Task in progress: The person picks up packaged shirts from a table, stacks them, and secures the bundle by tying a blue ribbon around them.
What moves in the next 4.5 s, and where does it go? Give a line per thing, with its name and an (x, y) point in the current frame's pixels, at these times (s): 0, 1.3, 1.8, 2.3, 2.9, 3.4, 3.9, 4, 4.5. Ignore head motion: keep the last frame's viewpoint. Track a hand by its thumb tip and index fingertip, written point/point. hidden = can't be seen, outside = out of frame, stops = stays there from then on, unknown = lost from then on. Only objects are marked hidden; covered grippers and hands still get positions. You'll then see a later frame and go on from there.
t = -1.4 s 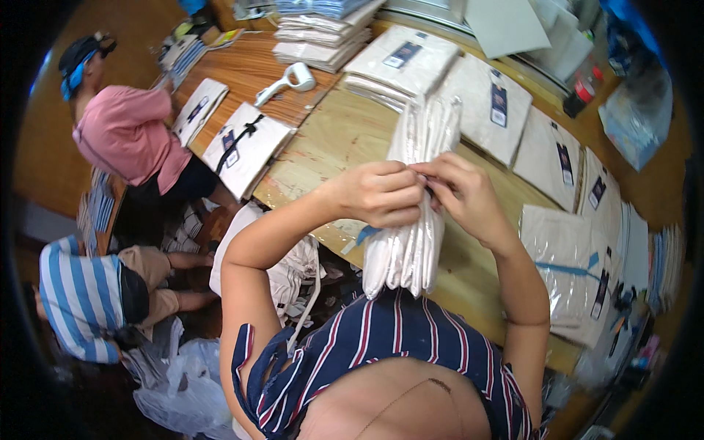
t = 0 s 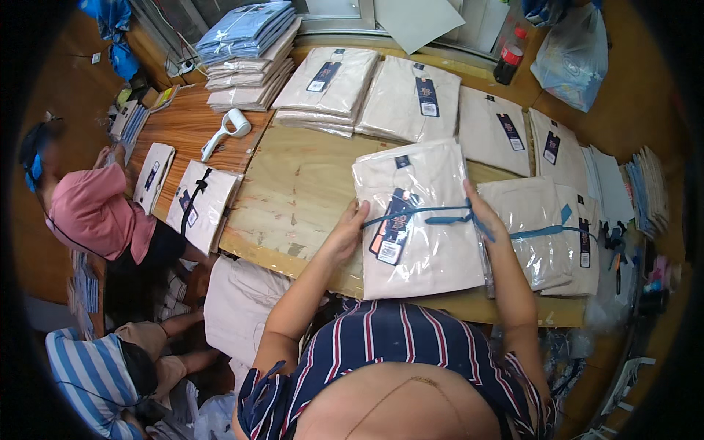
bundle of packaged cream shirts with thin blue tie: (418, 220) (404, 184) (394, 208) (363, 221) (355, 224) (380, 242) (380, 243) (376, 239) (378, 230)
left hand: (374, 204)/(366, 197) (381, 232)/(340, 173) (292, 140)/(281, 133) (329, 179)/(322, 164) (296, 221)/(294, 221) (327, 246)/(324, 243) (321, 246)/(324, 250) (297, 258)/(300, 264) (320, 283)/(342, 297)
right hand: (465, 178)/(447, 188) (433, 214)/(422, 142) (444, 183)/(449, 166) (418, 283)/(415, 273) (407, 206)/(409, 203) (442, 221)/(438, 232) (441, 228)/(438, 235) (443, 209)/(443, 211) (402, 163)/(405, 156)

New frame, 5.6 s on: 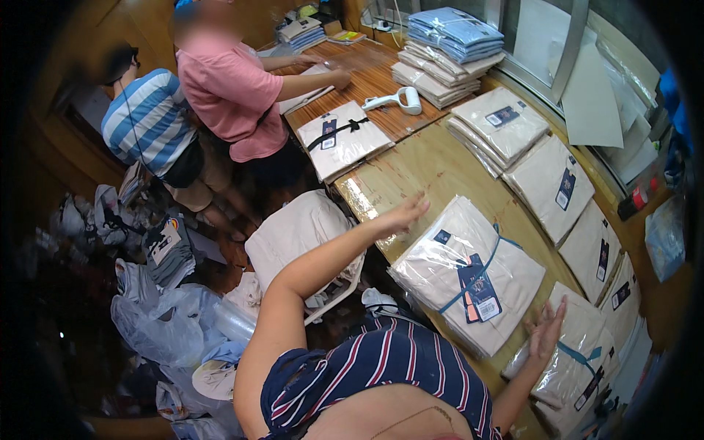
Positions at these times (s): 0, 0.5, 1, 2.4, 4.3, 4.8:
bundle of packaged cream shirts with thin blue tie: (466, 275) (472, 288) (473, 291) (489, 274) (489, 274) hidden
left hand: (427, 203)/(418, 194) (434, 259)/(432, 231) (507, 227)/(485, 228) (497, 212)/(490, 192) (265, 435)/(251, 423) (380, 362)/(382, 332)
right hand: (564, 303)/(562, 296) (530, 313)/(546, 303) (516, 235)/(517, 247) (548, 255)/(554, 250) (354, 411)/(346, 399) (545, 414)/(553, 403)

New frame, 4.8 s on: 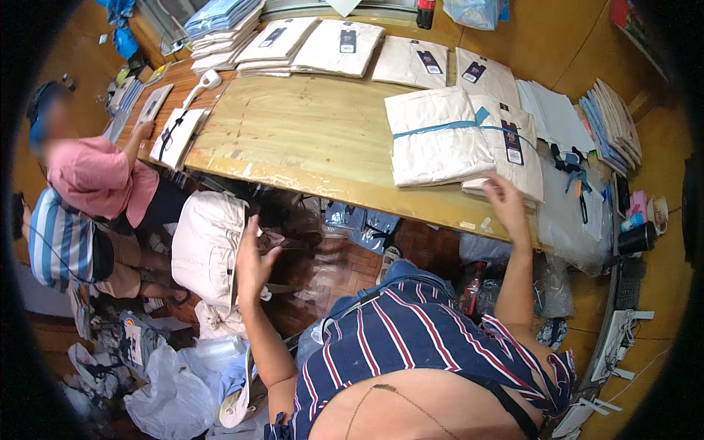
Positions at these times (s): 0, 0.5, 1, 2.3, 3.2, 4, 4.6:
bundle of packaged cream shirts with wide blue bow: (437, 134) (430, 134) (349, 95) (364, 166) (351, 159) (340, 157) (255, 129)
left hand: (279, 248)/(256, 218) (407, 195)/(416, 157) (330, 145)/(318, 130) (361, 129)/(367, 108) (312, 167)/(309, 155) (291, 149)/(291, 129) (264, 148)/(258, 125)
right hand: (482, 188)/(482, 176) (471, 142)/(478, 136) (387, 85)/(382, 67) (430, 191)/(437, 190) (392, 183)/(405, 174) (399, 189)/(410, 176) (550, 168)/(557, 171)

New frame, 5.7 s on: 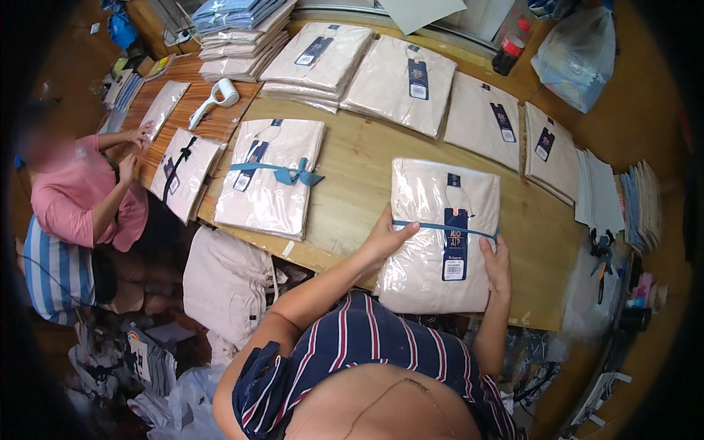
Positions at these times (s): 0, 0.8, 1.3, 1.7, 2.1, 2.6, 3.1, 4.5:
stack of packaged cream shirts: (440, 236) (453, 202) (428, 236) (423, 234) (423, 233) (422, 233) (413, 231) (516, 268)
thin blue ribbon: (443, 228) (435, 245) (444, 221) (459, 228) (473, 245) (483, 252) (340, 196) (340, 196)
left hand: (419, 225)/(404, 199) (404, 232)/(386, 181) (399, 219)/(402, 204) (453, 226)/(457, 222) (452, 227)/(455, 223) (426, 194)/(426, 190) (357, 228)/(356, 216) (461, 330)/(487, 292)
right hand: (481, 239)/(492, 224) (475, 245)/(495, 225) (480, 253)/(480, 247) (454, 237)/(452, 232) (506, 279)/(504, 283) (506, 270)/(504, 271) (468, 241)/(465, 235) (488, 276)/(493, 252)

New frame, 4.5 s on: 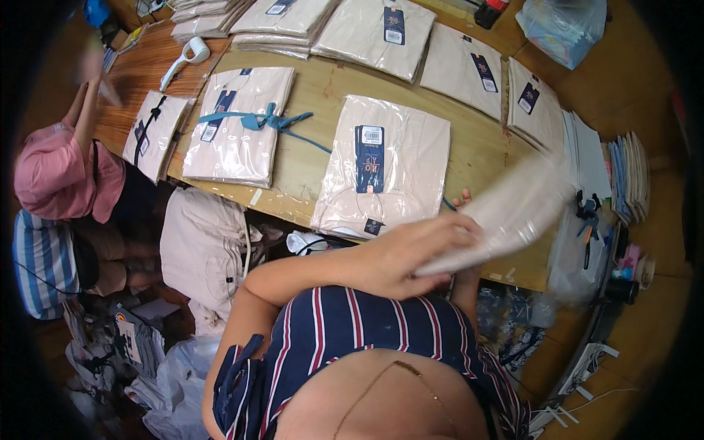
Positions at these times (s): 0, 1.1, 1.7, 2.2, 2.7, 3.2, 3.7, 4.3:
stack of packaged cream shirts: (500, 217) (521, 272) (536, 269) (531, 218) (395, 179) (392, 170) (392, 170) hidden
single packaged cream shirt: (284, 13) (284, 13) (284, 13) (284, 13) (284, 13) (284, 13) outside (411, 165)
left hand: (442, 278)/(470, 233) (317, 164)/(300, 150) (221, 166)/(188, 143) (345, 173)/(332, 153) (363, 188)/(332, 148) (295, 57)/(293, 35) outside (287, 129)/(291, 113)
right hand: (469, 228)/(474, 204) (515, 245)/(516, 231) (519, 240)/(519, 227) (514, 186)/(508, 164) (444, 191)/(459, 168) (488, 206)/(508, 196) (500, 159)/(476, 139) (464, 166)/(467, 141)

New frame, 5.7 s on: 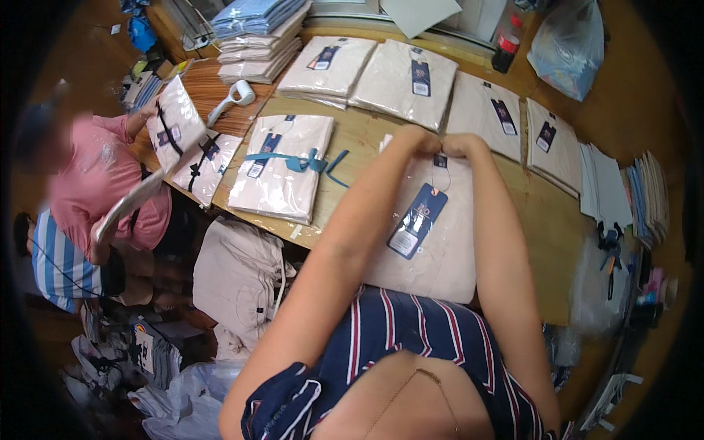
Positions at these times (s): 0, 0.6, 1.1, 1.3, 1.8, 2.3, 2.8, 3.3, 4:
stack of packaged cream shirts: (418, 236) (430, 228) (432, 215) (433, 211) (432, 210) (433, 217) (423, 223) stops
thin blue ribbon: (333, 176) (333, 176) (333, 176) (333, 176) (333, 176) (333, 176) (333, 176) (344, 187) (372, 176)
left hand: (433, 148)/(428, 152) (432, 152)/(420, 166) (431, 157)/(418, 168) (431, 158)/(420, 165) (430, 158)/(420, 165) (431, 162)/(419, 168) (399, 115)/(392, 121) (332, 170)/(321, 173) (386, 147)/(386, 146)
right hand: (435, 147)/(439, 149) (436, 152)/(443, 163) (440, 156)/(445, 176) (442, 159)/(447, 175) (441, 161)/(448, 174) (442, 163)/(448, 176) (437, 150)/(441, 155) (472, 124)/(470, 121) (482, 222)/(481, 220)

